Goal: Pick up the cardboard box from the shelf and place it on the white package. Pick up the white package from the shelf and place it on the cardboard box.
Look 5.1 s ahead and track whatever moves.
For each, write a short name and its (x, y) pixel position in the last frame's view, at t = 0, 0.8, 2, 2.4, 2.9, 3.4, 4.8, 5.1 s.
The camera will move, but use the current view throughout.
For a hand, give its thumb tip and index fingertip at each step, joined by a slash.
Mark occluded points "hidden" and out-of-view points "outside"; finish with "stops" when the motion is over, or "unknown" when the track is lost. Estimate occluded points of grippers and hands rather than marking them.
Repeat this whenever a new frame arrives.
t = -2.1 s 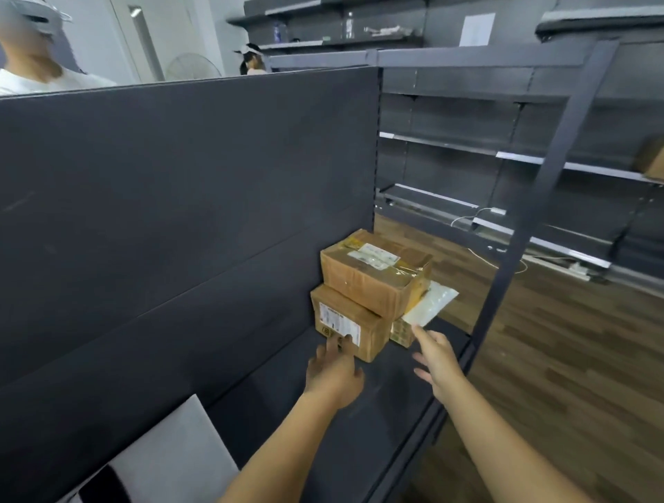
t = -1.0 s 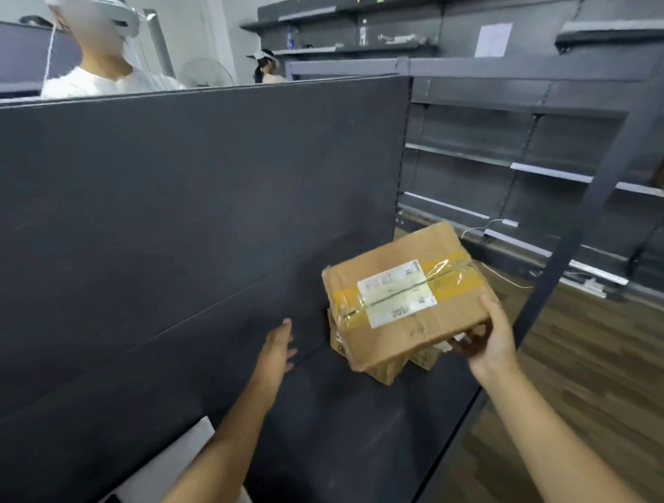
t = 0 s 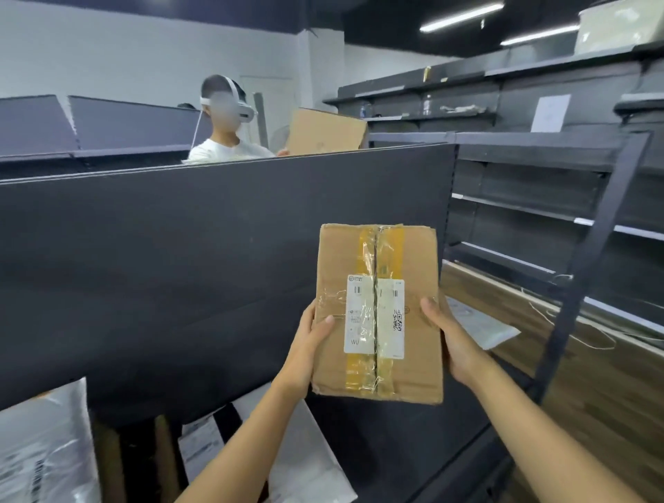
cardboard box with yellow tape: (378, 312) (319, 314) (273, 321) (228, 406) (187, 449) (196, 453) outside outside
white padded envelope: (477, 324) (477, 324) (477, 324) (477, 324) (477, 324) (477, 324) (477, 324) (452, 301)
left hand: (337, 318)/(333, 304) (287, 288)/(284, 292) (262, 341)/(254, 308) (231, 414)/(213, 391) (209, 453)/(191, 423) (233, 429)/(214, 410) (428, 353)/(422, 350) (410, 347)/(404, 342)
right hand: (416, 299)/(410, 282) (368, 318)/(349, 320) (340, 324)/(350, 292) (290, 386)/(295, 364) (257, 440)/(246, 411) (272, 420)/(282, 386) (484, 346)/(483, 346) (471, 332)/(470, 337)

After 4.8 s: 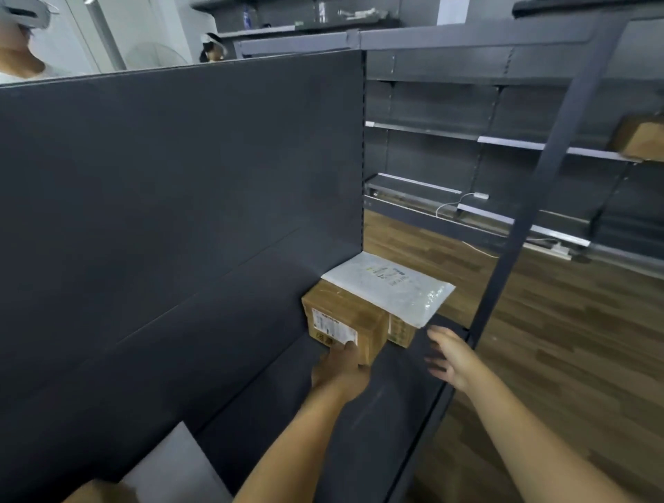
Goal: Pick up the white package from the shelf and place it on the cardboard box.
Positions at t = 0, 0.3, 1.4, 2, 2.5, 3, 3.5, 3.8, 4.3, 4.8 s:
white padded envelope: (389, 285) (390, 285) (313, 356) (203, 464) (113, 424) (64, 453) outside outside outside outside
left hand: (364, 361)/(355, 353) (340, 351)/(333, 341) (254, 429)/(252, 401) outside outside outside outside outside outside (290, 473)/(265, 413)
right hand: (427, 330)/(424, 327) (409, 309)/(408, 313) (415, 479)/(434, 481) outside/(209, 496) outside outside/(20, 488) outside outside outside (407, 412)/(422, 378)

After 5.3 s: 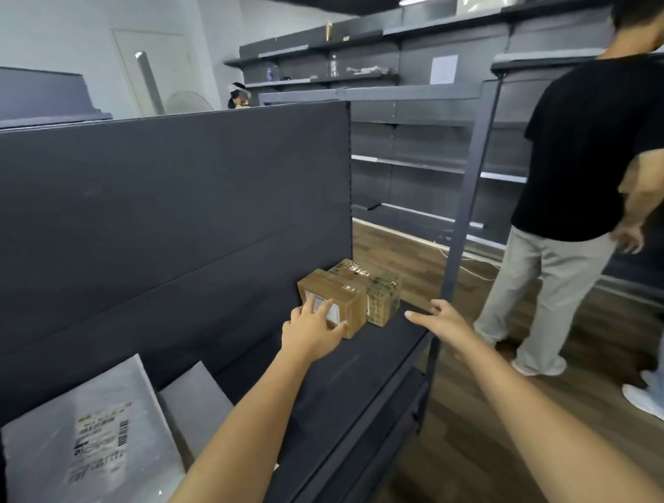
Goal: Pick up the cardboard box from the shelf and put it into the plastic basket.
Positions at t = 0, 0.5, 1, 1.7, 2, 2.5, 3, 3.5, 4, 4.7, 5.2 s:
cardboard box with black handwriting: (332, 301) (332, 301) (328, 297) (312, 292) (310, 279) (224, 306) (159, 281) (88, 318) (77, 347) (190, 358) (309, 319)
left hand: (345, 320)/(330, 295) (306, 315)/(294, 300) (289, 316)/(282, 307) (291, 312)/(273, 325) (302, 295)/(290, 306) (190, 329)/(159, 311) (101, 304)/(81, 270) outside outside/(3, 356) (116, 345)/(127, 375) (264, 315)/(259, 314)
right hand: (403, 310)/(430, 299) (338, 309)/(362, 294) (326, 313)/(351, 285) (320, 298)/(331, 308) (306, 309)/(317, 308) (279, 295)/(298, 280) (204, 272)/(212, 249) (143, 301)/(146, 284) (118, 326)/(140, 300) (227, 317)/(219, 332) (348, 302)/(346, 298)

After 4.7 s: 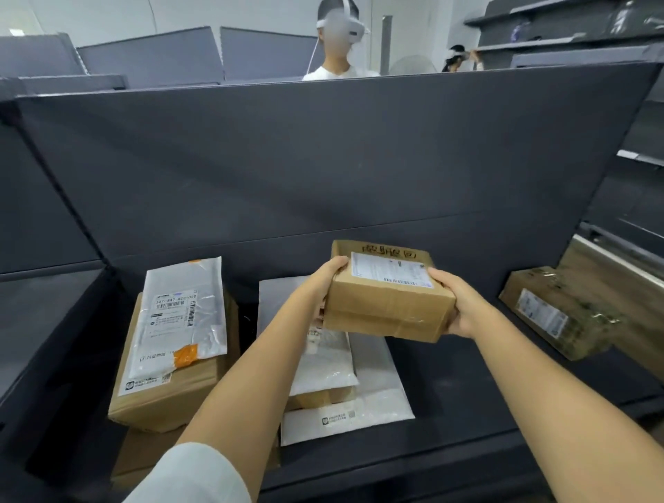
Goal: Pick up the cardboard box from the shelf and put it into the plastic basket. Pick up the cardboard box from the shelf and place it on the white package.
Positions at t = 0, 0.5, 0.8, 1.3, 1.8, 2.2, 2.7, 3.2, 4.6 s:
cardboard box with black handwriting: (387, 290) (513, 307) outside outside outside outside outside outside hidden
left hand: (347, 257)/(343, 282) (468, 282)/(454, 280) (613, 398)/(602, 393) outside outside outside outside outside (573, 320)/(556, 302)
right hand: (426, 271)/(414, 281) (566, 309)/(561, 305) outside outside outside outside outside outside (581, 320)/(612, 298)

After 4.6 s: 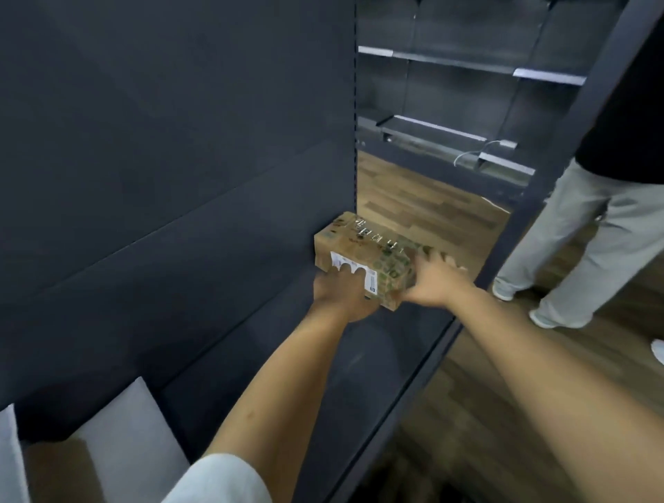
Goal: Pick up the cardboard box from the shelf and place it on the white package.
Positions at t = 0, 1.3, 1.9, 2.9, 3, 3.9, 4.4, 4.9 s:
cardboard box with green printed icons: (370, 259) (335, 311) (93, 383) outside outside outside (167, 461) (278, 419)
left hand: (379, 294)/(359, 273) (317, 347)/(309, 339) unknown
right hand: (385, 296)/(406, 247) (353, 375)/(361, 324) outside unknown

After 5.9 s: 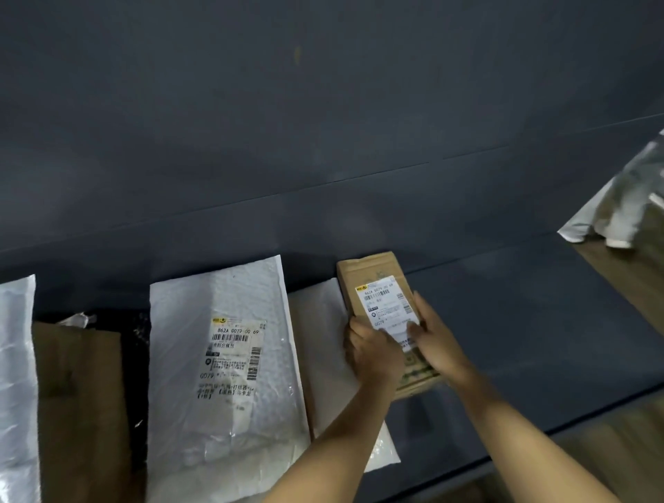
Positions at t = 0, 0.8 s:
cardboard box with green printed icons: (387, 322) (397, 350)
left hand: (379, 328)/(355, 317) (384, 354)/(351, 340)
right hand: (408, 326)/(405, 293) (447, 383)/(435, 369)

